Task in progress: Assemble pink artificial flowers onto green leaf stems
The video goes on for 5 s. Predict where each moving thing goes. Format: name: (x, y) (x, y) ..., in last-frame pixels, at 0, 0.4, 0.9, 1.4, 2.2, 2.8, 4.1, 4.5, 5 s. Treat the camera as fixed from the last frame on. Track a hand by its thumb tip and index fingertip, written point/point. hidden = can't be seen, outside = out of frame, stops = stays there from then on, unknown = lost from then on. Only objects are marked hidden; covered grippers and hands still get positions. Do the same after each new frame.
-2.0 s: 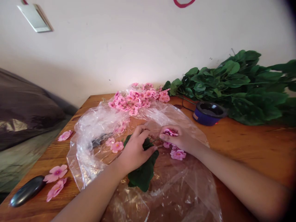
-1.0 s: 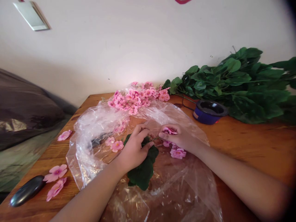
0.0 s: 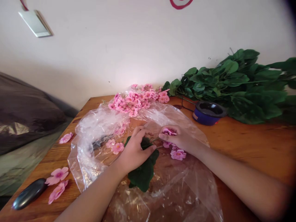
green leaf stem: (143, 168) (144, 165) (141, 162) (141, 161) (142, 161) (143, 162) (144, 167) stops
left hand: (153, 146)/(154, 134) (151, 143)/(150, 134) (135, 130)/(136, 129) (135, 131)/(135, 130) (137, 133)/(135, 132) (146, 134)/(150, 134) (151, 138)/(152, 142) stops

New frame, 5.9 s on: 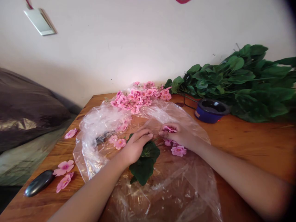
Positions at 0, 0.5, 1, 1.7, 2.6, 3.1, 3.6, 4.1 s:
green leaf stem: (145, 162) (145, 161) (144, 159) (144, 159) (147, 155) (144, 144) (150, 133) (154, 130)
pink flower cluster: (173, 141) (173, 141) (174, 142) (173, 141) (173, 138) (174, 135) (184, 126) (188, 114)
left hand: (152, 134)/(155, 141) (149, 132)/(153, 140) (144, 127)/(147, 132) (147, 129)/(145, 134) (149, 137)/(149, 140) (145, 132)/(145, 133) (139, 128)/(137, 121) (145, 130)/(144, 132)
right hand: (159, 135)/(162, 136) (159, 135)/(162, 136) (160, 133)/(163, 135) (161, 133)/(162, 134) (162, 126)/(164, 127) (165, 125)/(167, 124) (175, 112)/(175, 112) (183, 104)/(187, 95)

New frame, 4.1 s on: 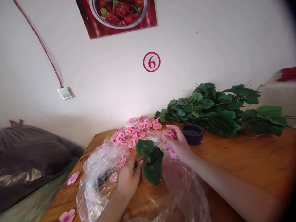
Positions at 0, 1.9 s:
right hand: (164, 136)/(168, 128) (159, 148)/(158, 151)

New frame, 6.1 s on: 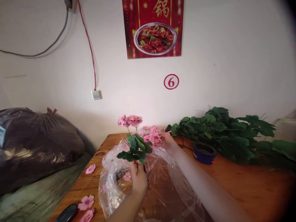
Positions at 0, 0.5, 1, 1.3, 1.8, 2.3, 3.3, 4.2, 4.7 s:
green leaf stem: hidden (136, 147) (154, 153) (167, 157) (177, 174) (173, 168) (183, 173) (180, 174) (180, 174)
pink flower cluster: hidden (128, 121) (149, 133) (162, 140) (185, 153) (178, 149) (178, 144) stops
pink flower cluster: (156, 136) (155, 136) (176, 115) (211, 104) (212, 116) (202, 119) (149, 165) (149, 163) (149, 155)
right hand: (158, 136)/(159, 136) (157, 136)/(160, 135) (183, 116)/(189, 115) (223, 106)/(229, 111) (232, 104)/(237, 107) (216, 106)/(219, 107) (152, 166)/(146, 158) (164, 191)/(140, 148) (150, 167)/(143, 153)

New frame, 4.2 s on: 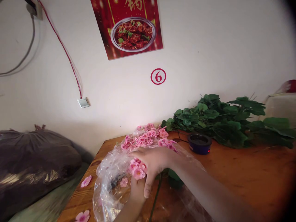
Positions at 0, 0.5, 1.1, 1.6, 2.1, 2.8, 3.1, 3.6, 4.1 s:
green leaf stem: (170, 177) (170, 177) (168, 168) (170, 165) (170, 165) (170, 165) (169, 165) (169, 165) (166, 167)
pink flower cluster: (137, 168) (137, 160) (189, 123) (191, 128) (191, 130) (191, 129) (192, 128) (193, 121) (182, 119)
right hand: (153, 198)/(128, 153) (138, 173)/(131, 159) (186, 124)/(189, 127) (190, 129)/(193, 128) (190, 130)/(193, 129) (190, 130)/(193, 128) (191, 129)/(195, 127) (192, 122)/(196, 120) (179, 122)/(182, 123)

